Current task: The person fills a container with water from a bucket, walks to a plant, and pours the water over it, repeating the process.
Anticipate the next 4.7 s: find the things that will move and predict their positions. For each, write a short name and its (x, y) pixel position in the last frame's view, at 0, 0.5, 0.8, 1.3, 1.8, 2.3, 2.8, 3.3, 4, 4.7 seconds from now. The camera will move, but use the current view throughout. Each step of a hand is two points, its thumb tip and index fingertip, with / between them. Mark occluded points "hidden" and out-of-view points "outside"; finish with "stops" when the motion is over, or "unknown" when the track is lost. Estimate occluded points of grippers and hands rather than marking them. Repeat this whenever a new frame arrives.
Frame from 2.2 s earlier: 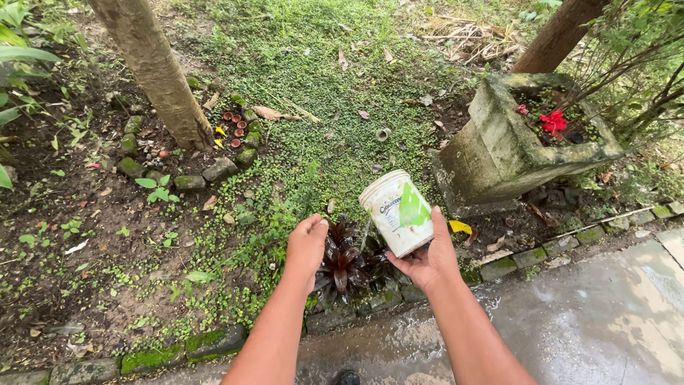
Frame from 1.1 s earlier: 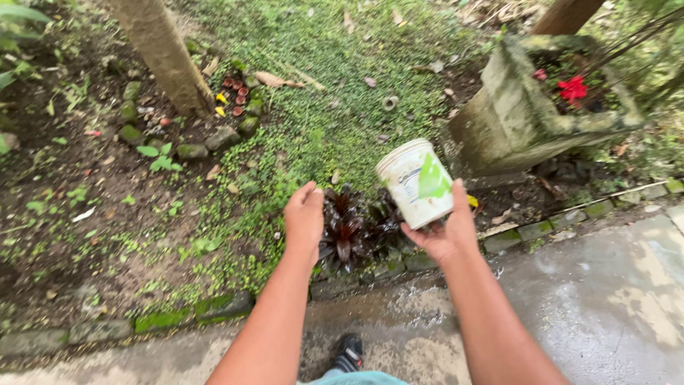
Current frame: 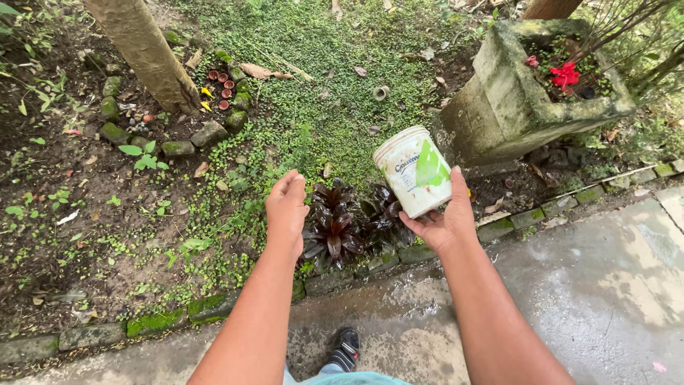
white plastic container with green label: (415, 171) (412, 166) (408, 164) (406, 171) (407, 168) (380, 188) (472, 259) (661, 369) outside outside
left hand: (300, 179)/(295, 173) (299, 168)/(298, 163) (295, 164)/(297, 160) (297, 163)/(299, 160) (294, 159)/(295, 155) (331, 158)/(336, 190) (434, 212)/(431, 231) (638, 334)/(621, 327) outside outside
right hand: (458, 169)/(438, 178) (454, 164)/(434, 172) (449, 164)/(430, 172) (440, 168)/(427, 180) (446, 176)/(423, 181) (428, 206)/(392, 193) (528, 295)/(478, 266) outside outside outside

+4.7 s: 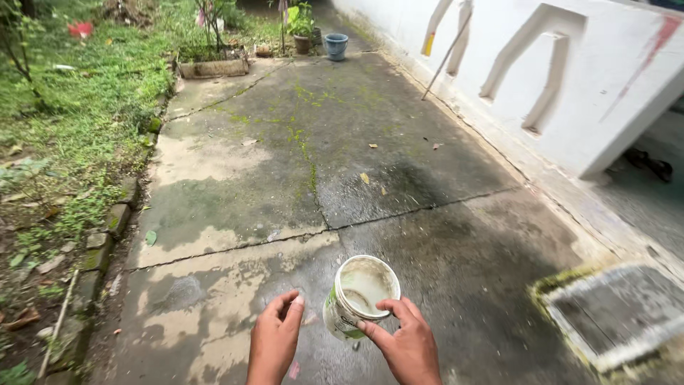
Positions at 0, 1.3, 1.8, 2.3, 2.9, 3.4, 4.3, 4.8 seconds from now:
white plastic container with green label: (361, 296) (344, 105) (352, 54) (367, 24) (360, 20) outside (347, 6) (341, 29)
left hand: (298, 301)/(295, 297) (300, 108)/(296, 111) (309, 50)/(306, 54) (341, 20)/(337, 23) (337, 9)/(335, 11) (330, 5)/(328, 10) (327, 12)/(325, 17) (330, 38)/(323, 39)
right hand: (361, 326)/(380, 307) (346, 110)/(356, 107) (354, 57)/(363, 59) (370, 26)/(377, 29) (362, 23)/(368, 25) outside (346, 7)/(351, 9) (342, 30)/(345, 31)

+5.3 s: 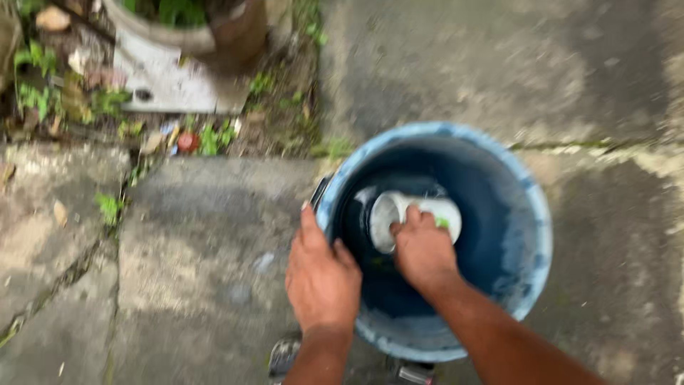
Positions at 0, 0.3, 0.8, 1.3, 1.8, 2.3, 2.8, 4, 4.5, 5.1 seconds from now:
white plastic container with green label: (414, 221) (422, 195) (359, 187) (338, 235) outside outside hidden hidden hidden hidden
left hand: (337, 241)/(299, 205) (355, 176)/(335, 142) (330, 168)/(301, 139) (225, 261)/(197, 249) outside unknown
right hand: (402, 245)/(397, 230) (398, 208)/(395, 206) (366, 217)/(369, 200) (336, 287)/(362, 265) outside outside unknown

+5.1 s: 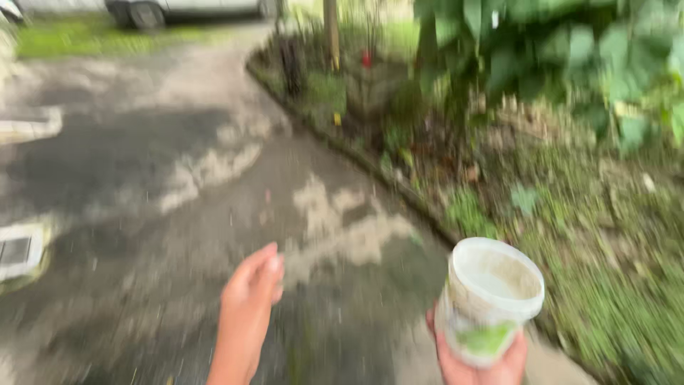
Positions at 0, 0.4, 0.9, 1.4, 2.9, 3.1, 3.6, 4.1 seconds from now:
white plastic container with green label: (488, 301) (422, 199) (354, 145) (324, 73) (265, 21) (276, 23) (295, 21) (301, 21)
left hand: (270, 255)/(272, 242) (263, 170)/(261, 171) (236, 116)/(239, 118) (235, 60)/(235, 63) (224, 13)/(227, 18) (240, 11)/(243, 15) (262, 2)/(266, 8) (276, 4)/(280, 10)
right hand: (515, 312)/(480, 280) (443, 205)/(419, 192) (365, 142)/(354, 138) (329, 69)/(322, 69) (270, 22)/(260, 21) (278, 22)/(275, 24) (299, 20)/(298, 18) (302, 20)/(301, 22)

